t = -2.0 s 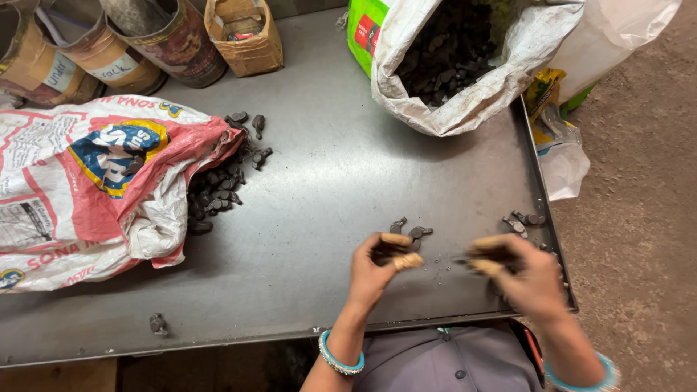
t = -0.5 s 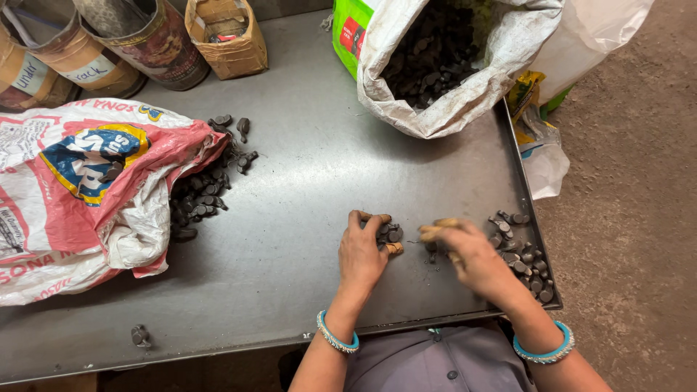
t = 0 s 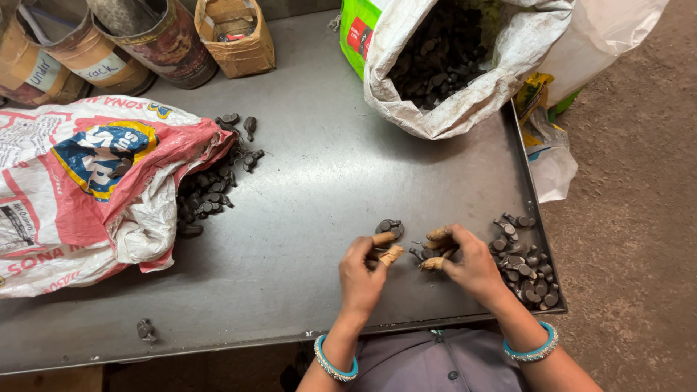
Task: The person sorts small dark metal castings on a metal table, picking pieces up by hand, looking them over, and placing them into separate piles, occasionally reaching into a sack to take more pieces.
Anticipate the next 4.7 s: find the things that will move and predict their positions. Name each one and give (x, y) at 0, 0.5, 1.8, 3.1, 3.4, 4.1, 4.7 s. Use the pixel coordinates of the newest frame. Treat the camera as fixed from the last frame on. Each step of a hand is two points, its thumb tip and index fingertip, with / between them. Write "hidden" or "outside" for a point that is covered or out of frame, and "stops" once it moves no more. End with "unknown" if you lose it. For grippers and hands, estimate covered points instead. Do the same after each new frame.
handful of dark metal castings: (374, 259) (396, 270) (364, 247) (376, 267) (367, 259) (371, 256) (455, 76)
few dark metal castings: hidden hidden (407, 254) (417, 223) (421, 218) (449, 237) hidden
left hand: (386, 254)/(385, 235) (410, 254)/(405, 253) (373, 234)/(370, 215) (376, 233)/(390, 244) (366, 225)/(379, 233) (371, 222)/(385, 233) (489, 63)/(459, 28)
right hand: (438, 259)/(436, 236) (436, 246)/(421, 246) (411, 268)/(408, 241) (413, 234)/(420, 215) (414, 227)/(426, 209) (459, 233)/(442, 221) (489, 90)/(508, 56)

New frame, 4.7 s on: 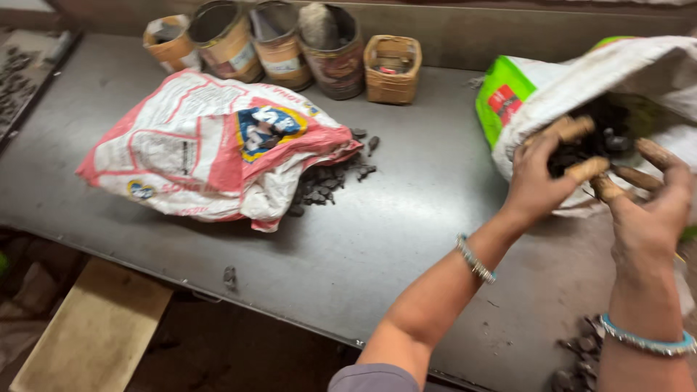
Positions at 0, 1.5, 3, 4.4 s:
red and white printed sack: (218, 147) (157, 119) (150, 122) (150, 122)
large heap of dark metal castings: (327, 180) (270, 178) (408, 237) (411, 243)
left hand: (609, 157)/(586, 116) (210, 147)/(143, 133) (281, 143)/(263, 132) (265, 253)/(208, 227)
right hand: (601, 183)/(634, 157) (284, 174)/(294, 142) (407, 271)/(408, 242) (444, 302)/(440, 256)

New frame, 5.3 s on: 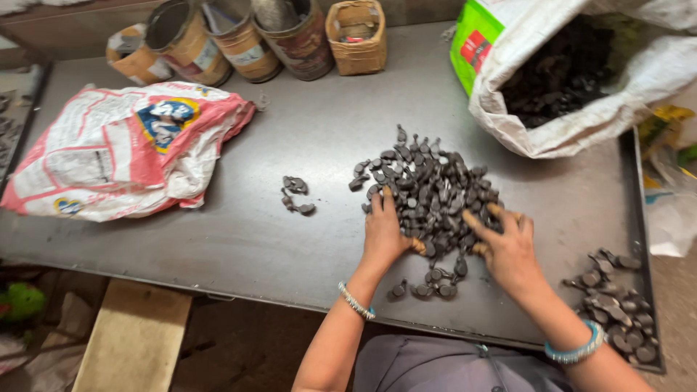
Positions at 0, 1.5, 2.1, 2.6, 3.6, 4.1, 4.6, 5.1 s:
large heap of dark metal castings: (430, 196) (451, 192) stops
small dark metal casting: hidden hidden hidden hidden (458, 294) (426, 270) (401, 236) (315, 93)
left hand: (419, 243)/(385, 185) (443, 298)/(435, 264) (484, 274)/(484, 255) (483, 276)/(484, 262) (457, 260)/(477, 273) (448, 260)/(452, 258) (426, 228)/(421, 228) (295, 47)/(310, 43)
right hand: (479, 247)/(465, 216) (514, 287)/(507, 271) (545, 276)/(526, 270) (516, 290)/(506, 276) (518, 280)/(513, 252) (519, 296)/(536, 272) (495, 288)/(490, 265) (497, 290)/(479, 268)

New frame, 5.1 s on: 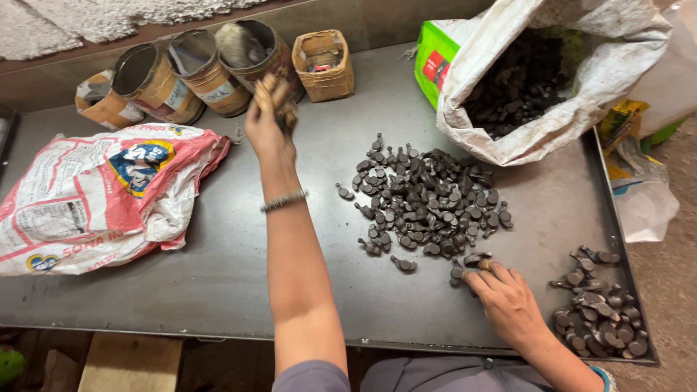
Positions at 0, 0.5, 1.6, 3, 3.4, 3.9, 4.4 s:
handful of dark metal castings: hidden hidden hidden (426, 284) (443, 293) (459, 307) (458, 314)
left hand: (257, 75)/(273, 69) (455, 283)/(457, 278) (470, 293)/(476, 320) (436, 288)/(433, 273) (453, 286)/(458, 272) (474, 297)/(475, 300) (452, 283)/(468, 295)
right hand: (488, 293)/(467, 272) (507, 277)/(508, 264) (510, 284)/(499, 287) (480, 278)/(462, 259) (508, 287)/(514, 262) (503, 298)/(495, 279) (490, 310)/(487, 292)

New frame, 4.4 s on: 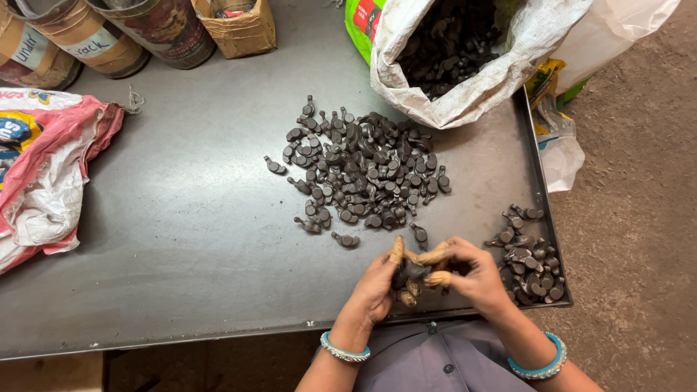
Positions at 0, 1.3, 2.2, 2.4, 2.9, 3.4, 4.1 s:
handful of dark metal castings: (403, 277) (382, 267) (372, 266) (377, 266) (375, 269) (382, 266) (339, 269)
left hand: (396, 247)/(411, 256) (364, 230)/(399, 247) (356, 236)/(377, 244) (361, 236)/(386, 244) (362, 237)/(382, 244) (371, 237)/(389, 241) (342, 247)/(345, 234)
right hand: (432, 270)/(429, 253) (423, 239)/(408, 223) (449, 241)/(429, 240) (449, 241)/(428, 242) (412, 235)/(405, 211) (451, 238)/(435, 228) (420, 253)/(390, 240)

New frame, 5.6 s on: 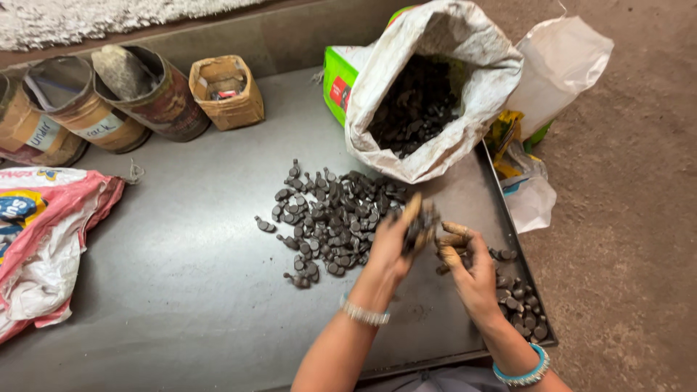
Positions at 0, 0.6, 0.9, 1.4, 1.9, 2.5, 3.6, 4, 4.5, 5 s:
few dark metal castings: (455, 257) (431, 255) (419, 303) (412, 306) (415, 308) (437, 311) hidden hidden hidden hidden
left hand: (411, 201)/(419, 201) (417, 235)/(412, 217) (399, 298)/(396, 281) (391, 303)/(390, 299) (396, 302)/(395, 300) (418, 314)/(415, 307) (377, 304)/(367, 294) (387, 301)/(386, 306) (379, 292)/(378, 300) (340, 283)/(327, 260)
right hand: (442, 253)/(445, 233) (429, 266)/(434, 248) (425, 308)/(427, 286) (425, 305)/(416, 289) (428, 295)/(417, 295) (451, 308)/(447, 299) (460, 300)/(455, 279) (417, 298)/(407, 288) (411, 317)/(407, 299) (379, 301)/(384, 276)

